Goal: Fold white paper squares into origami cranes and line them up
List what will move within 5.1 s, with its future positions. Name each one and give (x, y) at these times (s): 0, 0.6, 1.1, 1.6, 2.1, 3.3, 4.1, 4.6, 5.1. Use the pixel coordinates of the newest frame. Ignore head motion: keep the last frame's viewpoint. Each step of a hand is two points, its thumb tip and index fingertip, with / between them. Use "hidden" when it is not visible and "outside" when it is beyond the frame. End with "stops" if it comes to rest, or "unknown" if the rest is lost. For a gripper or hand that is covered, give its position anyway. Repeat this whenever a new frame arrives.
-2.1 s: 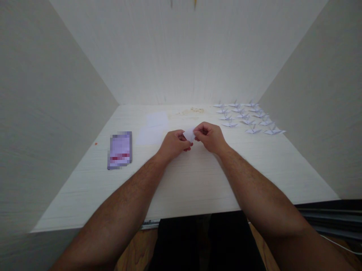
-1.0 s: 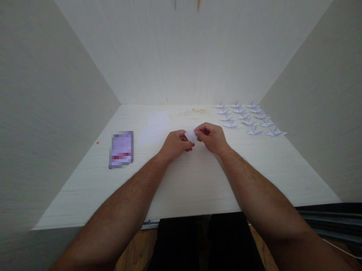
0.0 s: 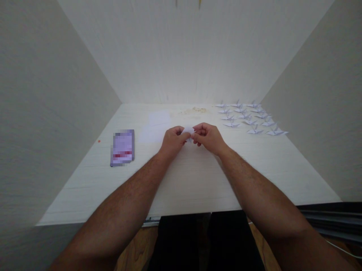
left hand: (191, 134)/(188, 137) (189, 132)/(186, 134) (187, 130)/(185, 131) (190, 132)/(187, 133) (192, 132)/(189, 134) (193, 134)/(187, 137) (187, 129)/(182, 133) (185, 126)/(178, 132) (189, 129)/(185, 129)
right hand: (190, 136)/(193, 132) (190, 135)/(192, 138) (188, 138)/(191, 139) (191, 136)/(194, 139) (191, 133)/(195, 138) (193, 127)/(195, 134) (191, 135)/(192, 136) (189, 135)/(190, 133) (192, 133)/(191, 132)

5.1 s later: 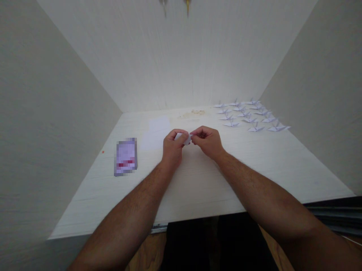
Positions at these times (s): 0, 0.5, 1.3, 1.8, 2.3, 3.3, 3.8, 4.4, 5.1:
partly folded white paper square: (186, 139) (188, 139) (193, 143) (190, 137) stops
left hand: (189, 134)/(185, 134) (191, 135)/(187, 135) (193, 139)/(190, 141) (192, 138)/(190, 139) (190, 135)/(190, 139) (189, 132)/(187, 137) (189, 132)/(188, 137) (189, 133)/(189, 137) (191, 137)/(188, 131)

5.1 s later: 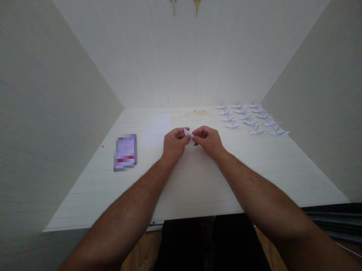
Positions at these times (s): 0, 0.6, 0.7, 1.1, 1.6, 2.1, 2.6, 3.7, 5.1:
left hand: (192, 136)/(190, 130) (192, 136)/(188, 129) (192, 136)/(189, 129) (194, 138)/(191, 130) (198, 139)/(193, 132) (200, 140)/(196, 134) (199, 141)/(198, 131) (190, 133)/(187, 136) (194, 134)/(190, 138)

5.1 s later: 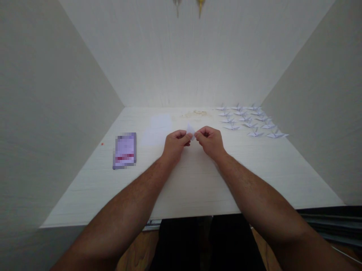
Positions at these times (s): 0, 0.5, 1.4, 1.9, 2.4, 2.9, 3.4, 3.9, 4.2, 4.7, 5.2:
partly folded white paper square: (191, 132) (190, 133) (187, 137) (195, 134) stops
left hand: (193, 134)/(189, 138) (193, 136)/(191, 141) (186, 128)/(187, 134) (197, 138)/(193, 143) (196, 139)/(194, 144) (194, 138)/(190, 143) (192, 135)/(193, 133) (196, 140)/(193, 142) (194, 139)/(191, 141) (195, 140)/(192, 141) (193, 136)/(192, 139)
right hand: (194, 134)/(197, 138) (194, 136)/(197, 140) (192, 139)/(194, 143) (194, 134)/(196, 135) (198, 129)/(198, 136) (202, 127)/(202, 133) (198, 135)/(198, 131) (193, 137)/(196, 136) (196, 130)/(197, 137) stops

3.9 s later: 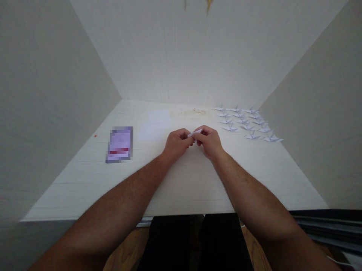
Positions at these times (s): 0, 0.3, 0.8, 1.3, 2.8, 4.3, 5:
left hand: (195, 138)/(192, 140) (193, 137)/(190, 139) (194, 138)/(191, 139) (192, 134)/(192, 137) (191, 133)/(188, 132) stops
right hand: (193, 135)/(195, 134) (196, 128)/(197, 135) (197, 130)/(199, 135) (198, 127)/(200, 132) (194, 132)/(195, 133) (193, 135)/(192, 130) (191, 134)/(193, 134)

